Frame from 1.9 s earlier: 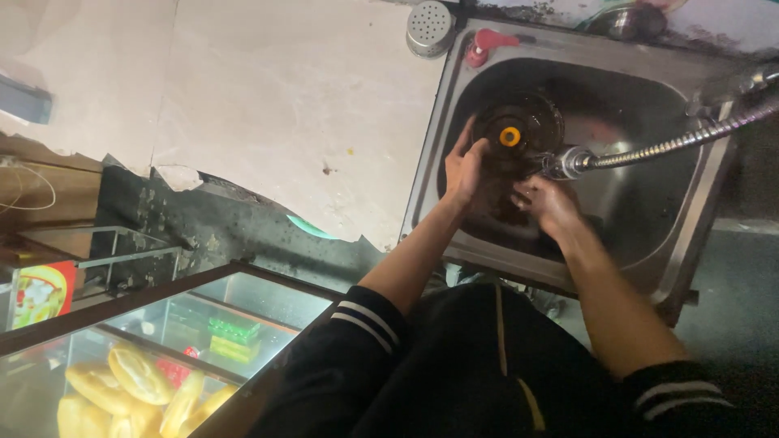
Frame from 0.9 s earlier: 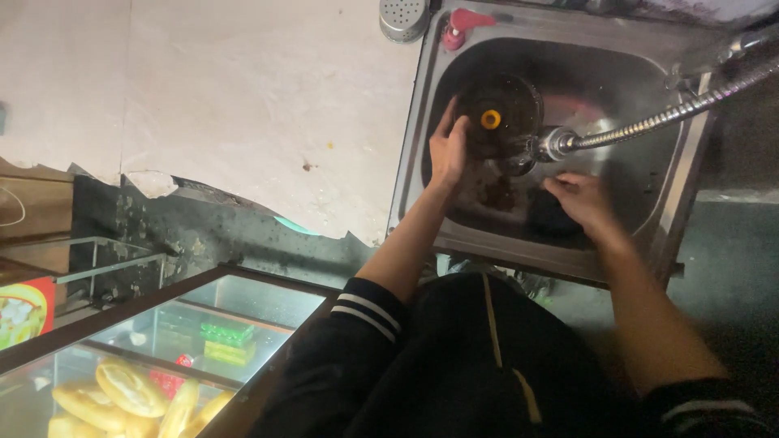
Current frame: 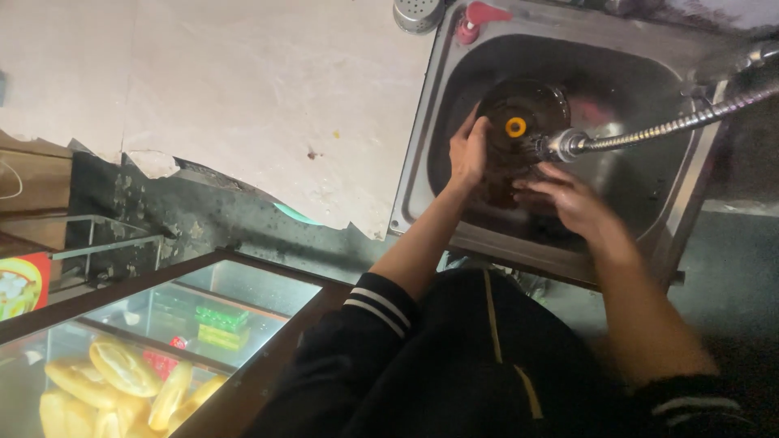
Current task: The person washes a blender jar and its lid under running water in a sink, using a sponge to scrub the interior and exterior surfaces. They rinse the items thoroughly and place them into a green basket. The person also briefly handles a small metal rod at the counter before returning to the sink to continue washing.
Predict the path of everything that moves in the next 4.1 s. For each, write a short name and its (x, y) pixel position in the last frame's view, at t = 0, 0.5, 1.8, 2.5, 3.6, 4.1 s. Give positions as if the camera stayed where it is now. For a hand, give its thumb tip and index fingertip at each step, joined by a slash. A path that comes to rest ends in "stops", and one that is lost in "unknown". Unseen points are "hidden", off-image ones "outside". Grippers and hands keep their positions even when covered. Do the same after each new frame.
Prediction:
dark translucent blender jar with orange hub: (521, 127) (507, 139) (518, 134) (519, 128) (523, 144) (530, 163)
left hand: (489, 119)/(483, 102) (483, 135)/(482, 141) (463, 121)/(470, 109) (487, 102)/(488, 116) (499, 126)/(504, 159) (502, 139)/(515, 166)
right hand: (515, 187)/(528, 162) (556, 194)/(554, 180) (563, 167)/(567, 159) (549, 156)/(546, 162) (555, 162)/(568, 157) (547, 170)/(562, 159)

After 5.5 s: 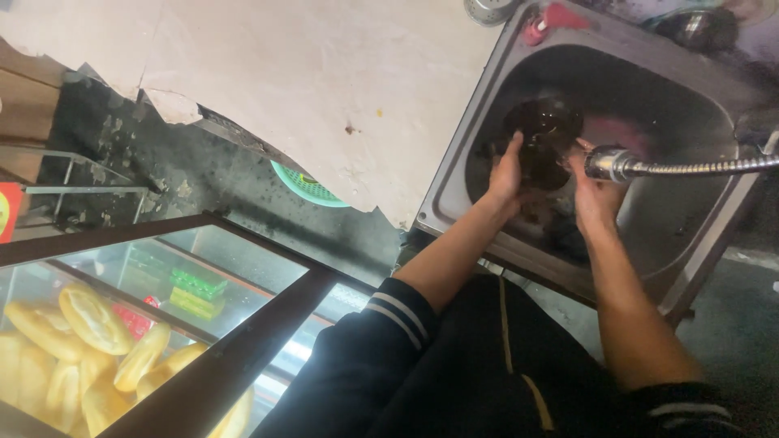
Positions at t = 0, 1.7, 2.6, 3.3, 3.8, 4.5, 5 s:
left hand: (530, 116)/(513, 145) outside outside outside outside outside outside
right hand: (570, 157)/(577, 144) outside outside outside outside outside outside

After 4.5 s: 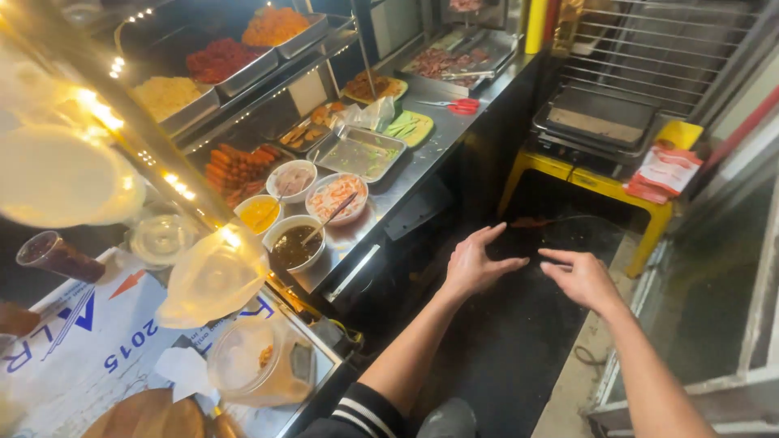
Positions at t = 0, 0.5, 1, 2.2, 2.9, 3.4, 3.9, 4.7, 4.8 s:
thin skewer-like rod: hidden hidden hidden hidden (397, 430) outside hidden hidden hidden
left hand: (518, 260)/(504, 222) (510, 97)/(500, 96) (528, 50)/(521, 52) (523, 68)/(505, 58) (402, 437)/(391, 435) outside unknown
right hand: (542, 266)/(540, 249) (613, 107)/(619, 108) (587, 18)/(583, 18) (509, 62)/(513, 65) (397, 418)/(394, 410) outside unknown

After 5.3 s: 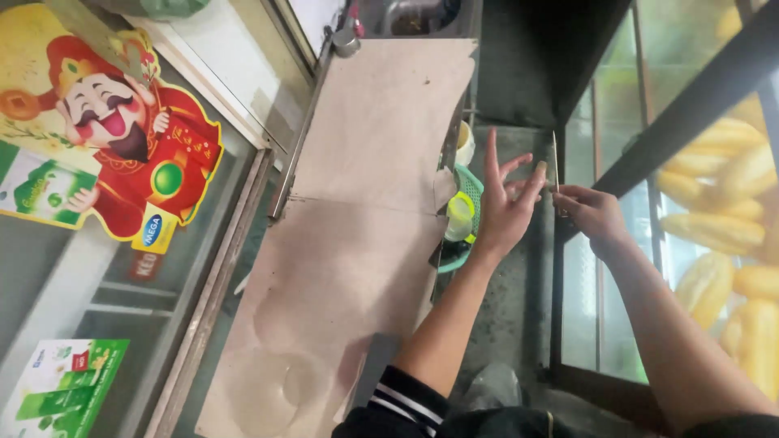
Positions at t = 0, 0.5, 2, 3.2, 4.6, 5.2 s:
dark translucent blender jar with orange hub: (410, 23) (410, 23) (407, 39) stops
thin skewer-like rod: (555, 162) (481, 32) hidden hidden hidden (431, 5)
left hand: (543, 164)/(487, 126) (451, 26)/(431, 28) (426, 24)/(385, 47) (428, 29)/(385, 47) (428, 29)/(386, 37) (429, 28)/(385, 37)
right hand: (549, 192)/(552, 186) (501, 51)/(500, 52) outside (426, 2)/(421, 4) (430, 8)/(437, 6) (431, 4)/outside

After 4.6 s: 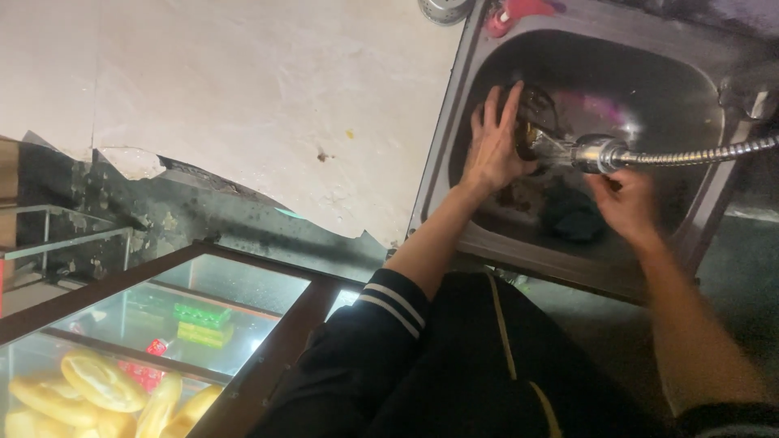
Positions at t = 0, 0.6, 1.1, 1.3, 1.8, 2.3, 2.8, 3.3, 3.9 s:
dark translucent blender jar with orange hub: (527, 125) (530, 125) (531, 128) (528, 128) (554, 162) (555, 145) (557, 141) (543, 131) (549, 124)
thin skewer-like rod: hidden (599, 178) (595, 179) (626, 178) hidden hidden hidden hidden hidden
left hand: (536, 167)/(516, 82) (537, 169)/(518, 82) (537, 168)/(517, 82) (537, 164)/(513, 80) (555, 136)/(554, 142) (513, 122)/(526, 143) (539, 115)/(533, 129) (517, 108)/(523, 152) (529, 113)/(522, 146)
right hand: (590, 174)/(593, 189) (598, 179)/(605, 196) (598, 183)/(598, 183) (633, 192)/(632, 180) (595, 170)/(587, 172) (603, 174)/(605, 171) (581, 123)/(591, 98) (550, 193)/(543, 172) (541, 201)/(544, 167)

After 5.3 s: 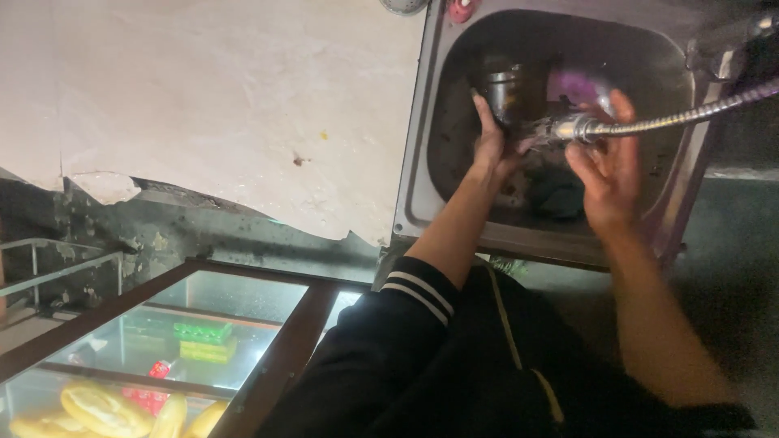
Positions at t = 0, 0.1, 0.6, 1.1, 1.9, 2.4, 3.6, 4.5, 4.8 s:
dark translucent blender jar with orange hub: (514, 100) (514, 100) (530, 83) (521, 107) (501, 107) (501, 109) (519, 108) (541, 137) (535, 140)
chrome flexible faucet with spray head: (575, 129) (564, 129) (555, 126) stops
left hand: (476, 90)/(512, 107) (477, 93)/(519, 105) (494, 81)/(499, 103) (506, 98)/(469, 96) (505, 105)/(457, 87) (480, 102)/(461, 91) (513, 110)/(477, 100) (536, 169)/(510, 117) (533, 132)/(500, 123)
right hand: (564, 146)/(588, 108) (567, 144)/(579, 117) (561, 145)/(573, 104) (535, 123)/(563, 97) (541, 121)/(543, 109) (522, 126)/(519, 115) (511, 155)/(506, 151) (525, 192)/(517, 175) (520, 185)/(528, 179)

